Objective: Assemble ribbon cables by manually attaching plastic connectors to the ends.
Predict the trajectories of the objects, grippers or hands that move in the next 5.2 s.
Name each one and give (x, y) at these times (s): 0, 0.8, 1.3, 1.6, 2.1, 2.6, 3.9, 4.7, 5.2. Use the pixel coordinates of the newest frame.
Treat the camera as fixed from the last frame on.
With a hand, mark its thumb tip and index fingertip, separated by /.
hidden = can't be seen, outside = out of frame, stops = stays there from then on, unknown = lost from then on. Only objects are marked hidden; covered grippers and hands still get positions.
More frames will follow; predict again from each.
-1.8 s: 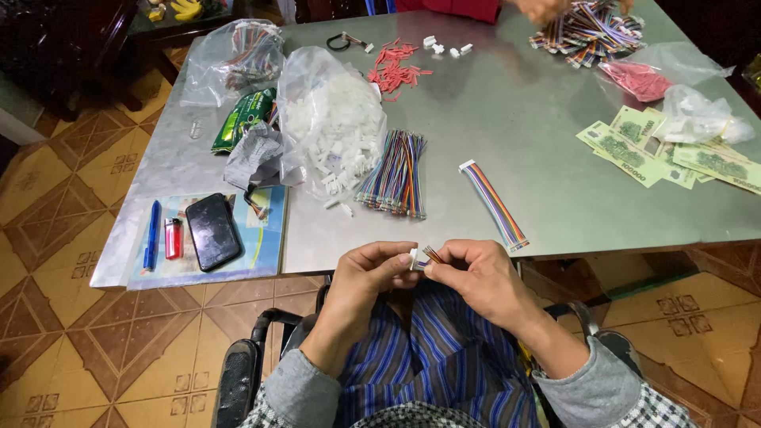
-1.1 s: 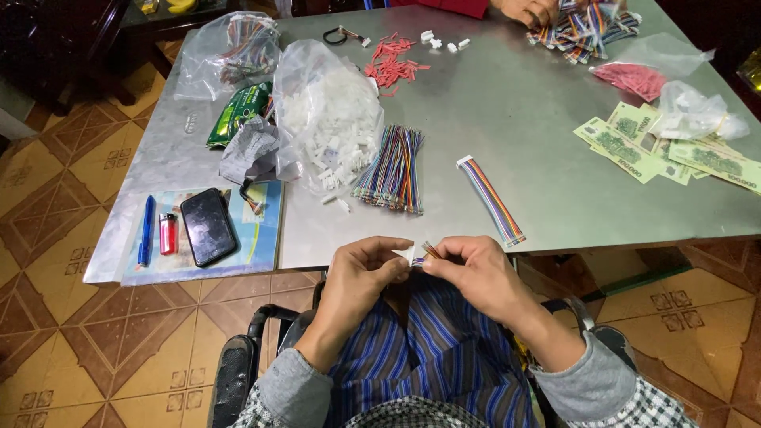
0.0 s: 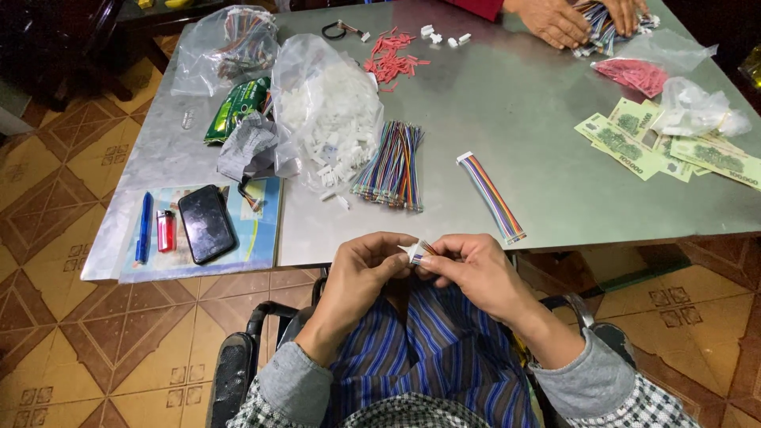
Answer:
rainbow ribbon cable: (432, 253) (430, 253) (428, 247) (426, 252) (452, 278) (425, 232) (436, 295) (462, 301) (461, 313)
white plastic connector: (414, 252) (417, 246) (415, 246) (417, 246) (433, 223) (409, 175) hidden (413, 262) (414, 259)
left hand: (410, 258)/(417, 241) (412, 248)/(418, 255) (408, 244)/(414, 256) (412, 245)/(416, 257) (425, 256)/(428, 247) (436, 282)/(430, 298) (430, 260)/(421, 265) (412, 264)/(417, 253) (408, 260)/(414, 249)
right hand: (422, 262)/(418, 264) (414, 258)/(411, 267) (418, 255)/(417, 260) (416, 266)/(416, 267) (430, 240)/(427, 239) (429, 276)/(432, 279) (421, 272)/(437, 283) (432, 258)/(433, 262) (430, 266)/(429, 273)

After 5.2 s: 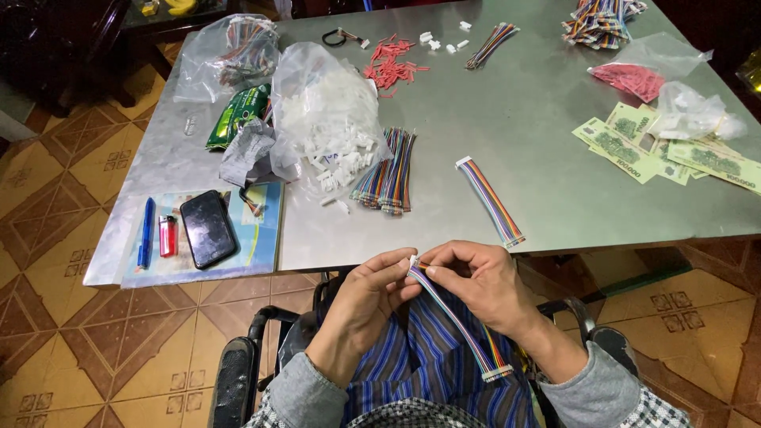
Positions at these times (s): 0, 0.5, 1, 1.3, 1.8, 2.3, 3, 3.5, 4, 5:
rainbow ribbon cable: (460, 316) (469, 316) (470, 321) (472, 317) (467, 313) (443, 288) (441, 283) (422, 271) (484, 242) (490, 232)
white plastic connector: (413, 263) (418, 263) (422, 262) (420, 260) (416, 260) (416, 263) (419, 257) (410, 260) (452, 201) (457, 187)
left hand: (407, 264)/(413, 252) (416, 267)/(421, 255) (423, 271)/(423, 255) (420, 267)/(422, 256) (416, 266)/(419, 254) (415, 268)/(418, 256) (417, 263)/(421, 249) (405, 263)/(409, 271) (411, 202)/(380, 190) (392, 203)/(388, 190)
right hand: (429, 270)/(428, 276) (433, 267)/(435, 275) (440, 267)/(439, 277) (435, 267)/(430, 276) (428, 267)/(432, 281) (429, 268)/(430, 280) (430, 264)/(427, 273) (418, 275)/(414, 274) (472, 229)/(469, 233) (472, 214)/(475, 220)

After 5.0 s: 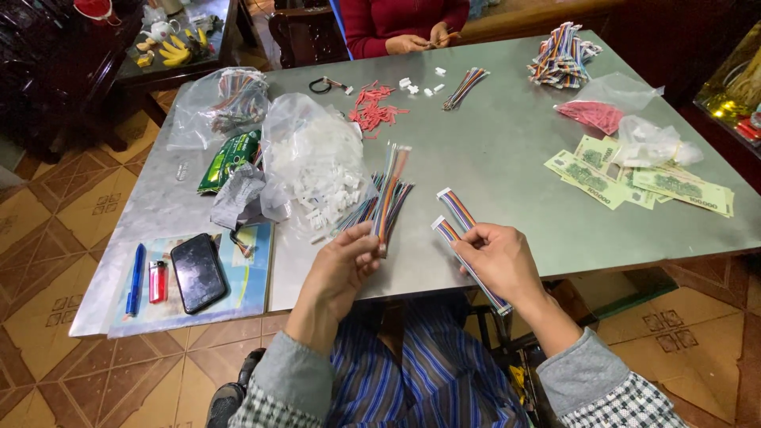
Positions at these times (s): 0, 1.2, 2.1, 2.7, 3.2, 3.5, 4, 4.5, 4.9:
rainbow ribbon cable: (471, 264) (483, 235) stops
rainbow ribbon cable: (389, 200) (411, 254) (433, 284) (434, 330) (440, 331) (452, 316) (453, 309) (446, 316) (420, 288)
white plastic connector: (438, 222) (449, 200) stops
white plastic connector: (330, 245) (330, 245) (330, 245) (330, 245) (330, 245) (330, 245) (356, 261) (387, 279) (388, 282)
left hand: (377, 240)/(374, 227) (402, 297)/(381, 274) (418, 335)/(399, 290) (408, 328)/(405, 304) (401, 297)/(397, 308) (365, 274)/(358, 263) (329, 252)/(326, 250) (392, 286)/(392, 270) (387, 283)/(393, 266)
right hand: (454, 247)/(457, 253) (408, 291)/(413, 299) (416, 282)/(421, 284) (413, 298)/(432, 305) (406, 309)/(416, 317) (413, 281)/(417, 287) (417, 284)/(420, 285) (405, 285)/(408, 289) (405, 292)/(405, 295)

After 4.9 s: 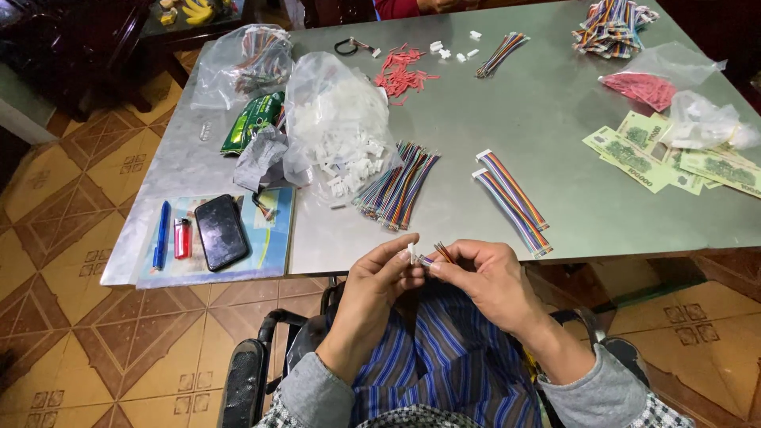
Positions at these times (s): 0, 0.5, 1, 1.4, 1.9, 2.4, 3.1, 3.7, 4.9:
rainbow ribbon cable: (445, 262) (439, 263) (443, 264) (478, 307) (456, 269) (452, 266) (448, 265) (457, 255) (451, 258)
white plastic connector: (411, 253) (416, 258) (420, 262) (423, 265) (423, 265) (424, 263) (426, 263) hidden hidden
left hand: (410, 255)/(416, 238) (411, 258)/(417, 246) (415, 264)/(420, 250) (418, 275)/(423, 253) (418, 271)/(424, 255) (418, 271)/(428, 256) (425, 276)/(428, 255) (373, 249)/(386, 240) (382, 248)/(380, 230)
right hand: (428, 265)/(429, 268) (429, 273)/(428, 274) (433, 274)/(439, 286) (433, 280)/(440, 286) (439, 270)/(449, 283) (435, 267)/(446, 278) (441, 276)/(446, 287) (443, 259)/(444, 266) (438, 264)/(440, 272)

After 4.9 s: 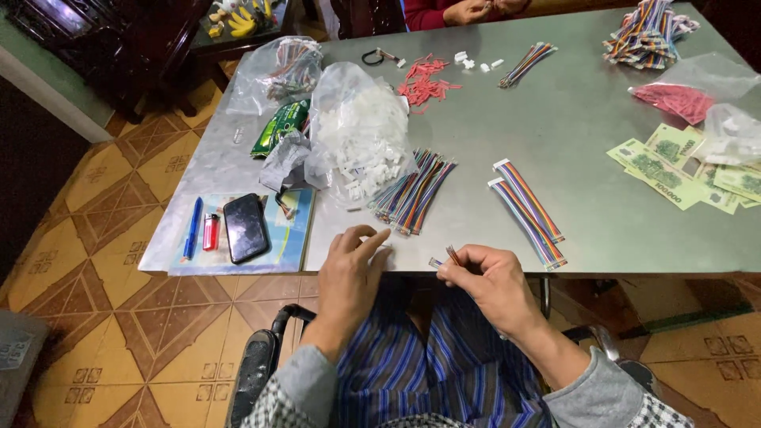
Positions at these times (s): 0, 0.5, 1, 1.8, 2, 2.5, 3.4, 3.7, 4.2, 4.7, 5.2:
rainbow ribbon cable: (454, 263) (450, 262) (446, 267) (450, 269) (450, 269) (445, 270) (469, 307) (446, 272) (439, 268) (436, 267) (438, 272)
left hand: (388, 250)/(387, 233) (388, 252)/(387, 245) (417, 259)/(423, 250) (425, 269)/(426, 257) (426, 274)/(428, 257) (424, 276)/(425, 260) (421, 273)/(425, 261) (423, 274)/(428, 260) (423, 264)/(430, 268) (418, 265)/(424, 277) (422, 266)/(427, 279)
right hand: (441, 268)/(443, 277) (440, 270)/(439, 277) (432, 271)/(430, 276) (441, 275)/(447, 288) (441, 276)/(442, 288) (435, 270)/(436, 281) (435, 280)/(436, 283) (434, 280)/(433, 282) (430, 273)/(424, 282) (428, 272)/(426, 282) (429, 282)/(428, 288)

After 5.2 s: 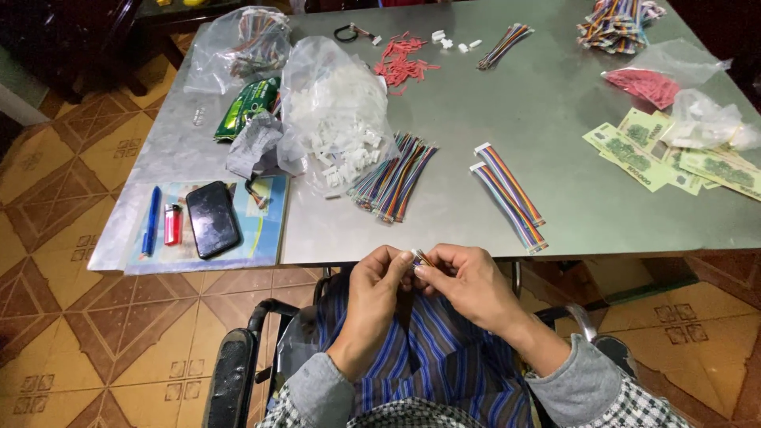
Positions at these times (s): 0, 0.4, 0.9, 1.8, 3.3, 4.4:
rainbow ribbon cable: (426, 260) (451, 280) (421, 232) (445, 285) (457, 309) (463, 315)
white plastic connector: (416, 253) (437, 227) (403, 179) (416, 231) (407, 263) (415, 258)
left hand: (409, 254)/(414, 267) (425, 252)/(434, 248) (434, 280)/(428, 296) (439, 313)/(418, 282) (403, 258)/(407, 249) (414, 265)/(414, 252)
right hand: (416, 271)/(415, 277) (433, 243)/(430, 244) (419, 274)/(422, 278) (434, 251)/(440, 257) (423, 263)/(422, 268) (429, 261)/(430, 272)

